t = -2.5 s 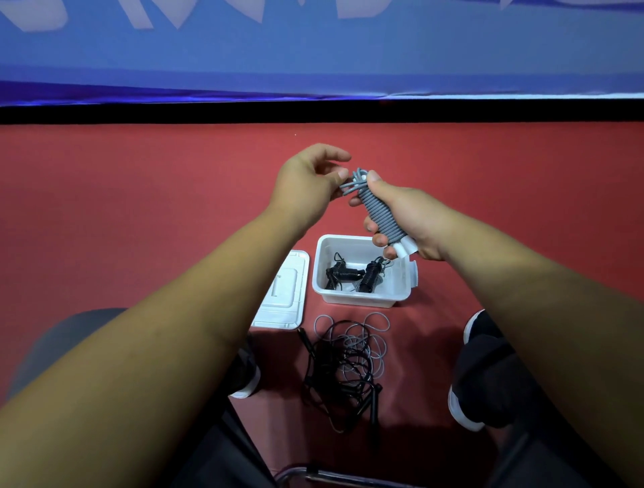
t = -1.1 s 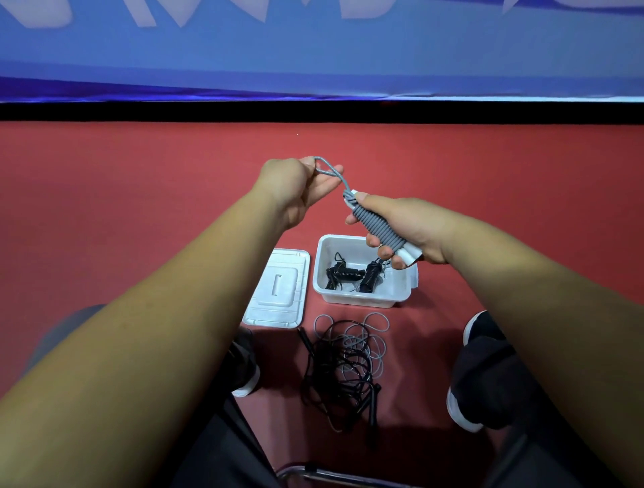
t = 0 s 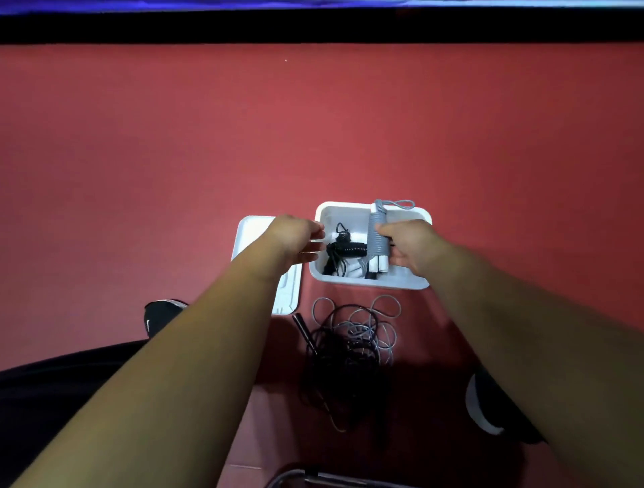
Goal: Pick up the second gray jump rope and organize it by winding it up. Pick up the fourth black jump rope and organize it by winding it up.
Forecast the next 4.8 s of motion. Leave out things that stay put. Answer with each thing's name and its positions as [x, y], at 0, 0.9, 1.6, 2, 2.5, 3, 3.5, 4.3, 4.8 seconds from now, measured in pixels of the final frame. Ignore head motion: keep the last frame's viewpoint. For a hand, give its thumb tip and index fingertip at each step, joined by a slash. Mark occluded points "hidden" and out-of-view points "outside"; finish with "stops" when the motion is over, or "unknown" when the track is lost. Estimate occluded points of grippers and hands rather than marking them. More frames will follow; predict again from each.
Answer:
gray jump rope with white handles: [378, 239] [365, 261] stops
black jump rope: [342, 360] [342, 360] [343, 367] [344, 362] [346, 367] [368, 372] [393, 302] [388, 256] [363, 271]
left hand: [316, 229]/[321, 232] [327, 279]/[335, 283] [323, 338]/[325, 335] [330, 326]/[327, 322] [334, 287]/[346, 281] [383, 152]/[407, 117] outside [411, 234]/[414, 228] [349, 111]/[358, 114]
right hand: [374, 230]/[376, 233] [398, 289]/[389, 298] [380, 322]/[375, 326] [377, 324]/[368, 322] [363, 301]/[354, 301] [361, 285]/[353, 262] [392, 148]/[387, 154] [476, 88]/[451, 122] [389, 274]/[342, 254]

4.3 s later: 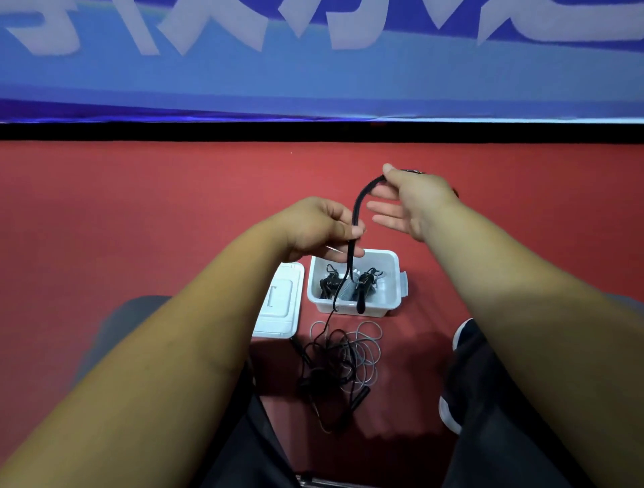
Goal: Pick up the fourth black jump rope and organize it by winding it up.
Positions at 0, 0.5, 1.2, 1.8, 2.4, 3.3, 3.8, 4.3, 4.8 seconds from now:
black jump rope: [351, 252] [334, 253] [340, 244] [359, 253] [353, 240] [369, 228] [377, 240] [358, 239] [376, 216]
left hand: [358, 233]/[360, 231] [326, 178]/[330, 179] [283, 169]/[287, 169] [297, 183]/[300, 183] [296, 178]/[301, 179] [320, 250]/[340, 247] [336, 216]/[342, 219] [297, 200]/[312, 193] [328, 242]/[341, 246]
right hand: [384, 169]/[377, 184] [353, 265]/[326, 254] [350, 249]/[354, 266] [354, 234]/[350, 242] [331, 233]/[342, 234] [351, 197]/[353, 203] [365, 213]/[356, 218] [337, 219]/[339, 222] [369, 173]/[370, 173]

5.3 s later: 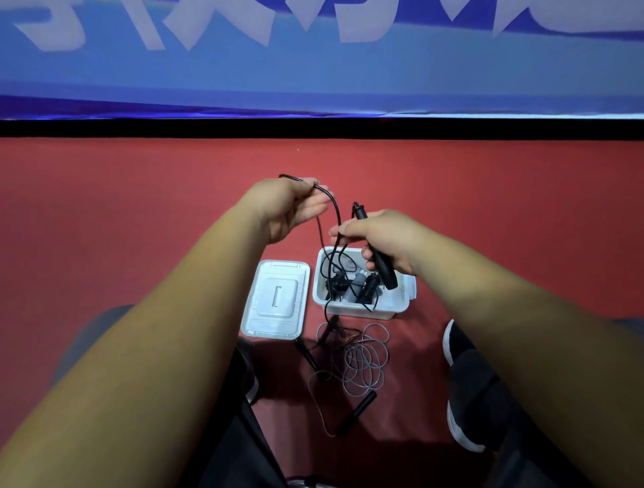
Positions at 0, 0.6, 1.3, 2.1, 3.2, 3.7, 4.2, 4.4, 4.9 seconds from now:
black jump rope: [367, 250] [385, 220] [363, 251] [379, 243] [380, 227] [383, 240] [357, 268] stops
left hand: [311, 188]/[317, 185] [335, 253]/[345, 258] [302, 186]/[312, 192] [333, 232]/[337, 232] [335, 273]/[341, 273] [326, 258]/[319, 242] [297, 218]/[295, 230] [308, 213]/[310, 225] [340, 215]/[327, 230]
right hand: [340, 232]/[336, 237] [369, 169]/[363, 173] [336, 230]/[329, 237] [359, 201]/[354, 209] [373, 176]/[360, 179] [401, 199]/[394, 197] [402, 232]/[400, 231] [360, 239]/[357, 252] [324, 239]/[325, 258]

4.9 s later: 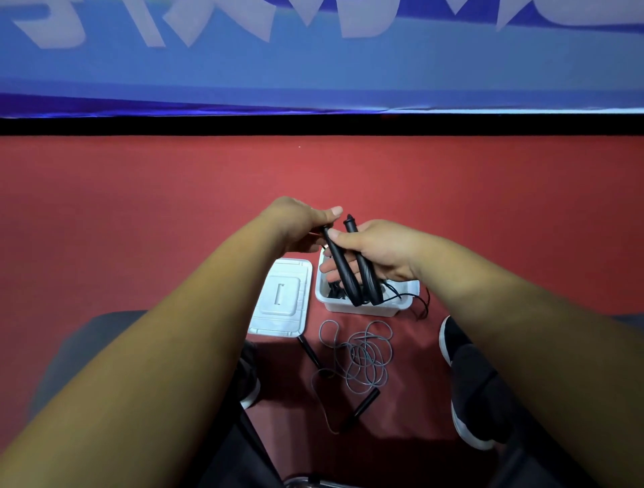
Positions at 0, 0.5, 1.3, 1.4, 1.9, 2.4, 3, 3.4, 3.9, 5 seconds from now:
black jump rope: [357, 267] [360, 268] [360, 236] [359, 233] [361, 229] [367, 222] [355, 217] [348, 219] [354, 202] [440, 143]
left hand: [343, 212]/[330, 227] [321, 234]/[350, 216] [328, 205]/[328, 209] [326, 204]/[326, 210] [335, 199]/[327, 199] [330, 208]/[331, 216] [338, 183]/[336, 185] [333, 171]/[330, 185] [304, 169]/[313, 188] [340, 250]/[348, 246]
right hand: [328, 236]/[329, 256] [330, 247]/[331, 261] [351, 248]/[356, 239] [354, 242]/[357, 237] [344, 236]/[341, 245] [344, 220]/[342, 238] [350, 182]/[322, 218] [324, 236]/[323, 236] [333, 216]/[322, 212] [411, 140]/[407, 135]

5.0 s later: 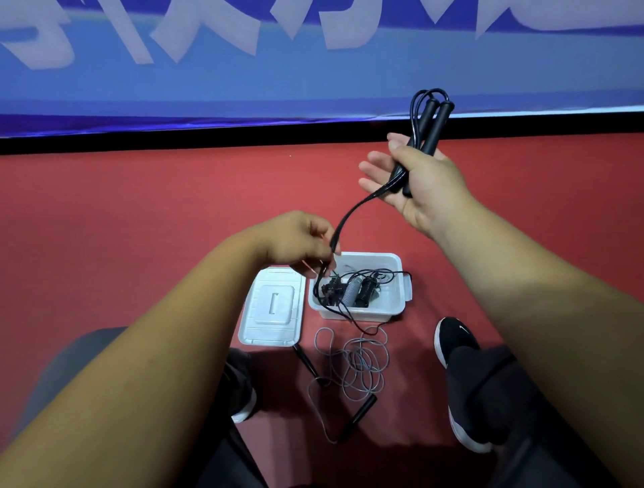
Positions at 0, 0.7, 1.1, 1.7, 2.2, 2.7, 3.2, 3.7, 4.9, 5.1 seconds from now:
black jump rope: [418, 151] [357, 197] [329, 254] [332, 275] [362, 228] [359, 209] [367, 199] [365, 192] [335, 237] [335, 241]
left hand: [326, 258]/[334, 255] [297, 196]/[303, 194] [311, 206]/[321, 198] [321, 221]/[326, 211] [307, 233]/[319, 231] [310, 241]/[318, 233] [319, 225]/[329, 217] [315, 239]/[314, 238] [309, 225]/[324, 215] [309, 226]/[327, 218]
right hand: [389, 150]/[386, 144] [340, 210]/[321, 217] [330, 284]/[291, 280] [331, 305]/[331, 307] [349, 246]/[349, 246] [345, 190]/[339, 214] [359, 177]/[357, 206] [350, 203]/[348, 206] [337, 257]/[318, 255] [339, 265]/[333, 268]

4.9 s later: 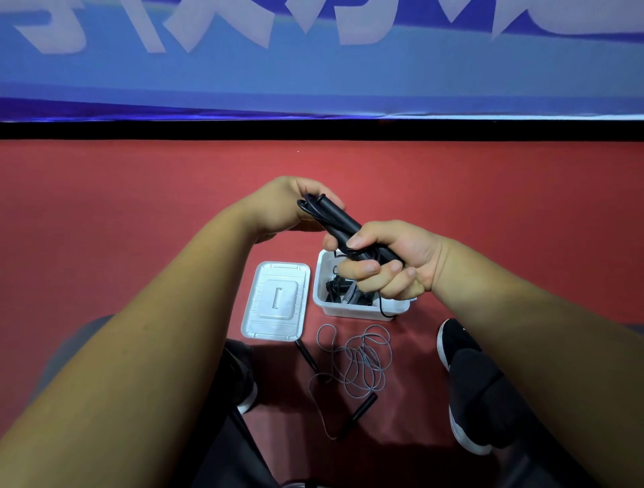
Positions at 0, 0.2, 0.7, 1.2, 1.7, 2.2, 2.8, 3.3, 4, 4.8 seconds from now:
black jump rope: [348, 232] [348, 236] [342, 254] [349, 249] [363, 220] [372, 203] [390, 58] outside [446, 125] [393, 169]
left hand: [321, 219]/[336, 211] [321, 221]/[340, 213] [325, 218]/[341, 204] [308, 208]/[338, 199] [323, 230]/[324, 224] [328, 217]/[331, 214] [336, 44]/[325, 43] outside [359, 138]/[369, 167] [330, 172]/[336, 190]
right hand: [352, 252]/[332, 250] [353, 261]/[346, 263] [344, 280]/[349, 279] [345, 266]/[353, 267] [350, 231]/[361, 235] [364, 181]/[366, 216] outside/[376, 77] unknown

